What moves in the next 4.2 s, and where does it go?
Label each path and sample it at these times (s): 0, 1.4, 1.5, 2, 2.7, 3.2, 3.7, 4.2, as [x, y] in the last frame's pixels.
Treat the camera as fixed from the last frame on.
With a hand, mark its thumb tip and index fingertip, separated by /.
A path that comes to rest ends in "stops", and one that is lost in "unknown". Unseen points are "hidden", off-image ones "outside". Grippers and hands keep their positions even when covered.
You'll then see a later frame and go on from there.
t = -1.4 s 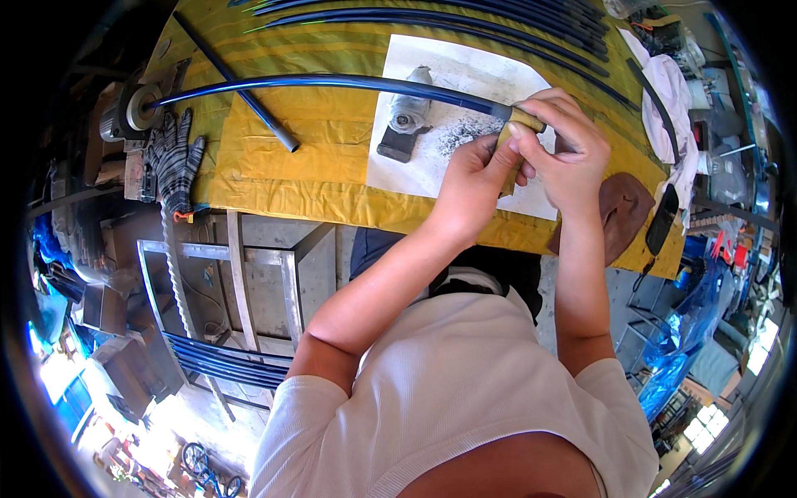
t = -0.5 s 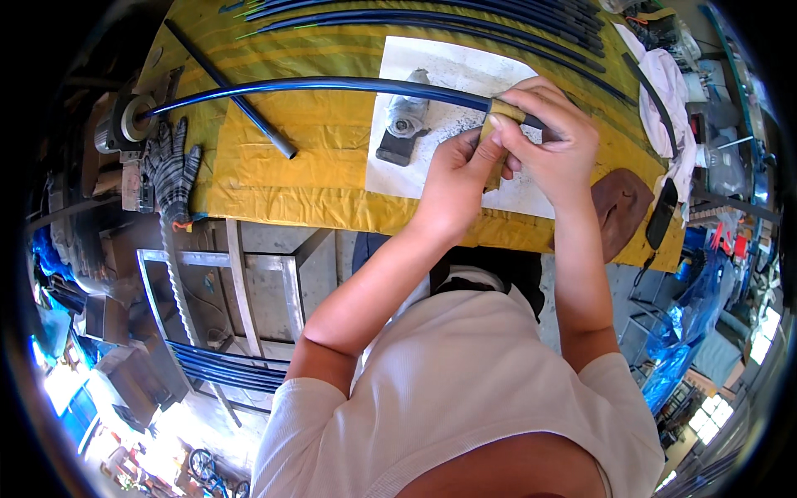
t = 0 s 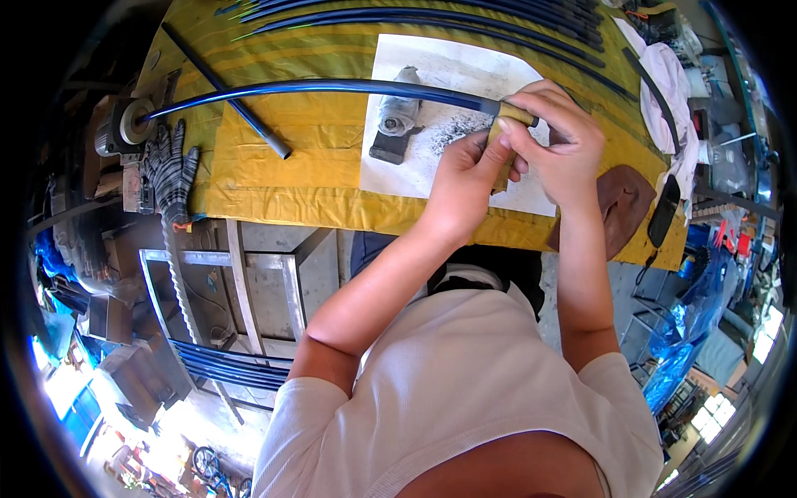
folded tan sandpaper: [513, 117] [489, 113] [493, 114] [534, 127] [490, 118] [544, 142] [621, 192] hidden
left hand: [509, 134]/[521, 153] [487, 128]/[503, 149] [491, 128]/[507, 149] unknown
right hand: [505, 123]/[512, 100] [485, 118]/[491, 93] [489, 119]/[495, 95] [526, 131]/[535, 108] [490, 120]/[493, 99] [549, 132]/[553, 110] [643, 184]/[643, 166] [638, 240]/[646, 228]

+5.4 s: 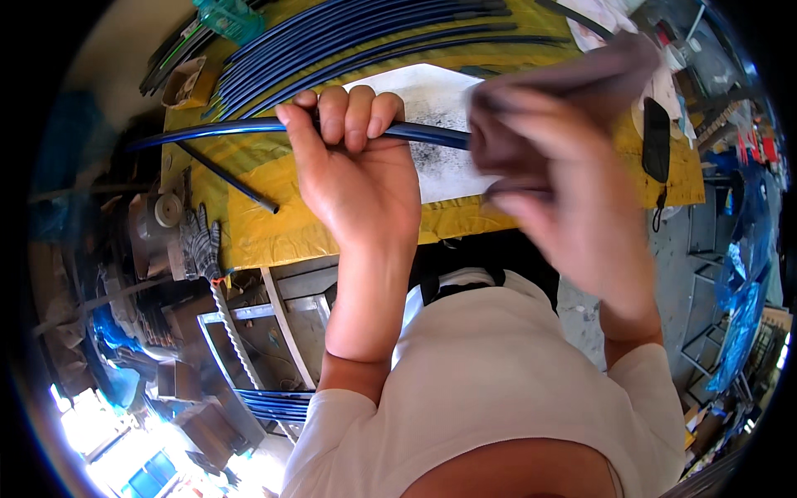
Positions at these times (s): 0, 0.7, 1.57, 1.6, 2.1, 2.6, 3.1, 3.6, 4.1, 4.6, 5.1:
long blue rod section with sanded end: [293, 124] [317, 150] [336, 109] [340, 108] [382, 143] [341, 179] [378, 187] [436, 229] [457, 146] [390, 185] [352, 187]
dark blue hollow tube section: [224, 176] [224, 176] [224, 176] [224, 176] [196, 176] [136, 181] [106, 209] [263, 111] [246, 213] [175, 217] [216, 197]
brown cloth: [548, 110] [702, 148] [596, 150] stops
left hand: [272, 109]/[304, 103] [177, 136]/[181, 115] [203, 138]/[232, 115] [215, 142]/[231, 132] [239, 181]/[242, 189] [136, 176]/[146, 178] [131, 184]/[145, 185] [389, 176]/[389, 179] [233, 239]/[189, 231] [184, 192]/[199, 183] [126, 206]/[143, 223]
right hand: [528, 188]/[540, 119] [707, 111]/[713, 99] [493, 149]/[474, 171] [508, 143]/[488, 165] [615, 191]/[605, 206] [621, 213]/[609, 225] [640, 219]/[617, 227] [475, 249]/[472, 187] [683, 148]/[704, 130] [527, 212]/[547, 203] [540, 263]/[566, 168]

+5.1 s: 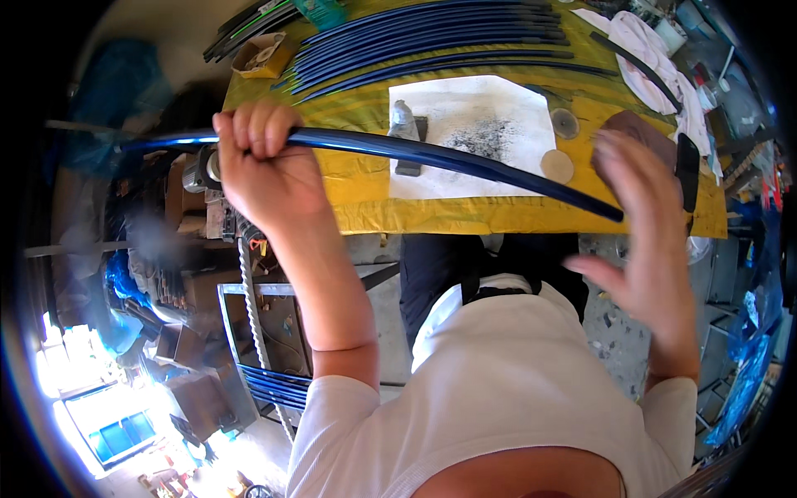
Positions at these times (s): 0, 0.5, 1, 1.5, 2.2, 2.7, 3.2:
long blue rod section with sanded end: [436, 156] [436, 178] [475, 161] [475, 160] [468, 184] [547, 97] [612, 118]
dark blue hollow tube section: [305, 137] [259, 171] [301, 92] [294, 116] [277, 101] [411, 88] [650, 80]
left hand: [214, 116]/[228, 135] [201, 153]/[208, 170] [309, 74]/[339, 80] [271, 120]/[296, 114] [263, 118]/[302, 121] [318, 107]/[338, 81] [501, 194]/[523, 195]
right hand: [592, 237]/[617, 150] [642, 225]/[649, 210] [591, 267]/[606, 264] [650, 239]/[663, 215] [628, 278]/[637, 279] [735, 146]/[742, 140] unknown

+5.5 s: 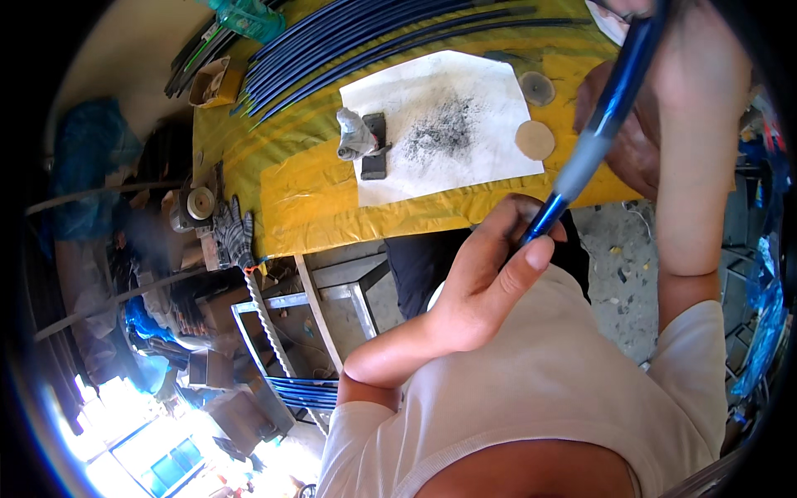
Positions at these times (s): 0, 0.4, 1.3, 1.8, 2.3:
long blue rod section with sanded end: [595, 139] [236, 112] [179, 205] [172, 213] [179, 207]
dark blue hollow tube section: [629, 75] [206, 70] [155, 190] [145, 196] [153, 191]
thin blue rod with green tip: [405, 47] [405, 47] [441, 59] [446, 51] [435, 108]
left hand: [542, 243]/[544, 238] [326, 216]/[362, 211] [233, 233]/[248, 221] [221, 239]/[239, 228] [227, 233]/[245, 222]

